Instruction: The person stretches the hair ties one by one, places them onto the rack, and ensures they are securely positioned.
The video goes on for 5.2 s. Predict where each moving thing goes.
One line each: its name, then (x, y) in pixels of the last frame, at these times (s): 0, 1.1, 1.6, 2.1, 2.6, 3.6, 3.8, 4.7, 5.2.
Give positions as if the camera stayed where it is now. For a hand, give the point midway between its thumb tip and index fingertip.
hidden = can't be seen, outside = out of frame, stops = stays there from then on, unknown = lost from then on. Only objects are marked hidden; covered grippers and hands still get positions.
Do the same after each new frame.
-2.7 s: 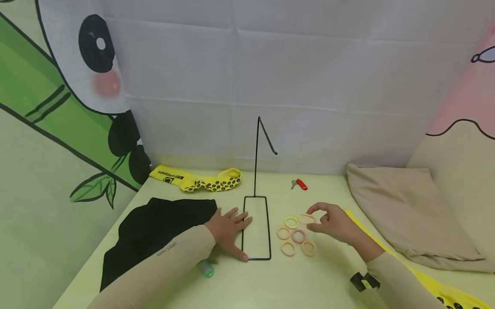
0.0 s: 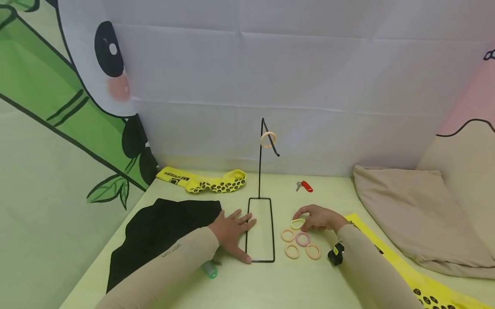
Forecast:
yellow hair tie: (298, 223) (286, 176) (268, 142) stops
peach hair tie: (288, 235) (288, 235) (288, 235) (288, 235) (288, 235) (287, 235) (287, 234) (280, 208) (283, 178)
right hand: (291, 224) (279, 180) (271, 152) (278, 169) (287, 205) (282, 236) (282, 234) (275, 211) (277, 183)

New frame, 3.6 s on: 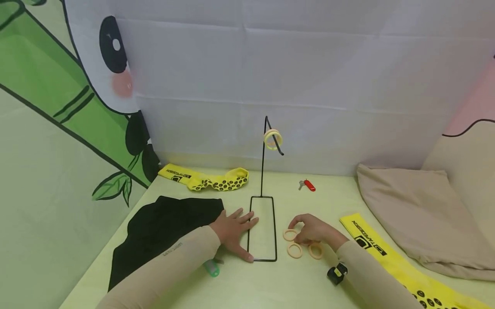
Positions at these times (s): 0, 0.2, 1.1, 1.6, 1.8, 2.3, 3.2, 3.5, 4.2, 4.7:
peach hair tie: (290, 234) (290, 233) (283, 206) (287, 176) (283, 156) (273, 143) stops
peach hair tie: (295, 251) (295, 251) (295, 251) (295, 251) (295, 251) (295, 251) (295, 251) (295, 251) (295, 250) (289, 230)
right hand: (284, 235) (284, 233) (279, 209) (282, 180) (278, 162) (279, 160) (289, 205) (289, 226) (290, 252) (282, 233)

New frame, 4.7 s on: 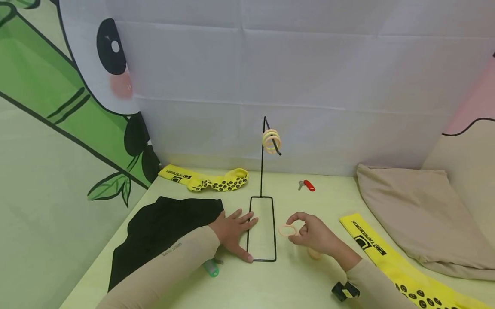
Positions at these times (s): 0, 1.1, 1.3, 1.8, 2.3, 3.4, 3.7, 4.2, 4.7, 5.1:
peach hair tie: (288, 230) (280, 165) (277, 151) (273, 145) stops
pink hair tie: (304, 237) (304, 237) (304, 237) (304, 237) (304, 237) (304, 237) (300, 236) (290, 228) (287, 185) (278, 152)
right hand: (281, 232) (274, 168) (272, 154) (276, 163) (286, 186) (299, 240) (295, 238) (283, 231) (282, 188) (277, 151)

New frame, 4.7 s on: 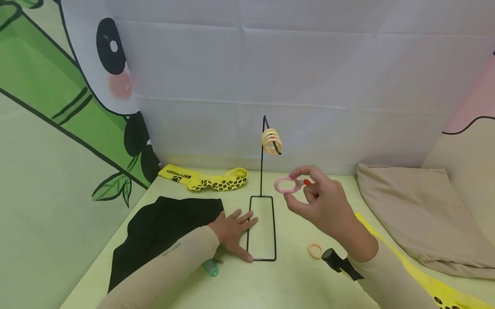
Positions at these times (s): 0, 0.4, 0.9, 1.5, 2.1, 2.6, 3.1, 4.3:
pink hair tie: (287, 185) (278, 153) (274, 147) stops
peach hair tie: (315, 251) (315, 251) (315, 251) (315, 251) (315, 251) (317, 249) (315, 251) (300, 228)
right hand: (282, 189) (277, 153) (286, 179) (298, 216) (308, 244) (310, 251) (309, 252) (295, 230)

